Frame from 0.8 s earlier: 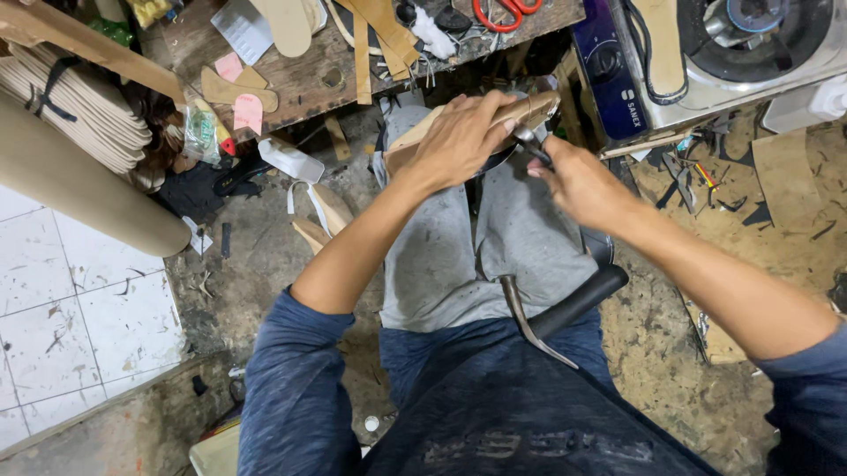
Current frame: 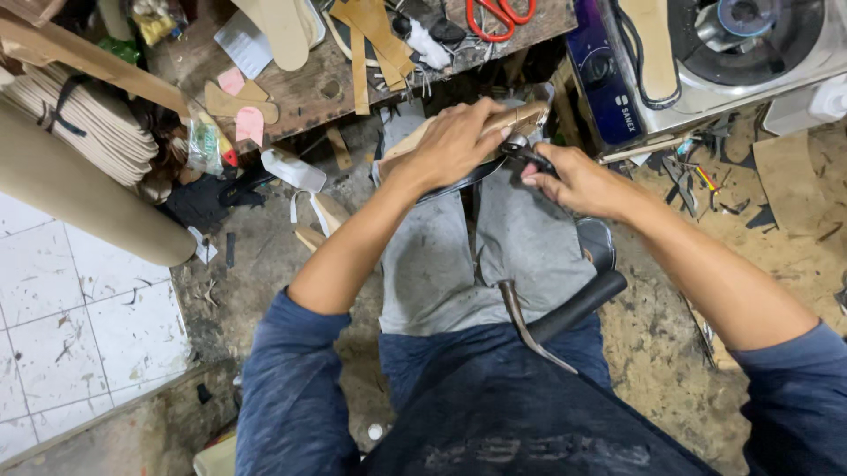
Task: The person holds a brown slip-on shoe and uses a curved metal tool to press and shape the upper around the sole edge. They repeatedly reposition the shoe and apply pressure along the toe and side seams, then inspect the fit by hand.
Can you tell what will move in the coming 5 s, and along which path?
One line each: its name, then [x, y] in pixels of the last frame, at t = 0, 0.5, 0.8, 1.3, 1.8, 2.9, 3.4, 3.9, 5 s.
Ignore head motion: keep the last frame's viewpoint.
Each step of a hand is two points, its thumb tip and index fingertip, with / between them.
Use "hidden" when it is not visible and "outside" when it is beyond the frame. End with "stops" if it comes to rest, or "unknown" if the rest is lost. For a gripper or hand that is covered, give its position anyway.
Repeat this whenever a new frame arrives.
brown slip-on shoe on a wooden last: [466, 143] [468, 149] [474, 151] [489, 145] [480, 146] [478, 140] stops
black metal lasting pincers: [533, 159] [487, 311] [493, 305] stops
curved-head cobbler's hammer with black handle: [562, 317] [562, 317] [582, 344] [677, 193] [552, 156] [492, 171] [482, 176] [514, 178] [585, 127]
left hand: [502, 130]/[497, 108] [503, 145]/[499, 108] [471, 181]/[484, 120] [483, 165]/[492, 126] [478, 165]/[475, 130] [428, 168]/[421, 130] stops
right hand: [529, 180]/[533, 174] [558, 327]/[539, 286] [605, 347]/[575, 324] [594, 185]/[594, 183] [529, 179]/[541, 165] [478, 193]/[483, 174] [480, 194]/[483, 189] [490, 187]/[496, 180] [552, 153]/[555, 169]

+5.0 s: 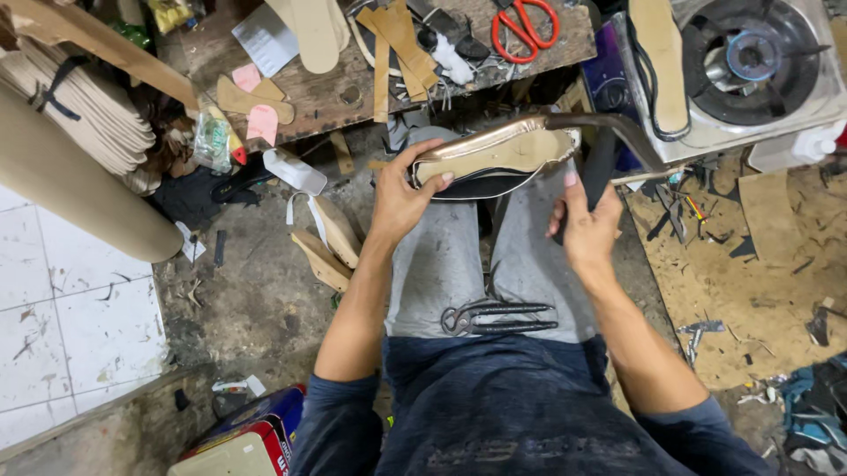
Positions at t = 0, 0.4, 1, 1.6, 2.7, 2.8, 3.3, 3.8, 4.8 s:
brown slip-on shoe on a wooden last: [494, 156] [491, 180] [537, 146] [492, 163] [482, 146] [482, 146] [481, 149] [480, 150] [475, 152]
black metal lasting pincers: [498, 319] [498, 319] [499, 320] [516, 254] [492, 187] [495, 189] [493, 184] [531, 170] [483, 287]
curved-head cobbler's hammer with black handle: [602, 156] [596, 310] [576, 341] stops
left hand: [447, 180]/[439, 141] [445, 222]/[434, 188] [525, 190]/[545, 121] [479, 184]/[476, 147] [460, 160]/[479, 132] [458, 162]/[481, 135] [481, 152]/[489, 119] [487, 157]/[493, 114] [516, 144]/[516, 108]
right hand: [565, 178]/[567, 193] [618, 306]/[601, 297] [507, 307]/[514, 291] [520, 242]/[504, 240] [485, 192]/[500, 188] [489, 200]/[504, 194] [494, 202]/[506, 190] [530, 193]/[538, 174] [486, 298]/[481, 289]

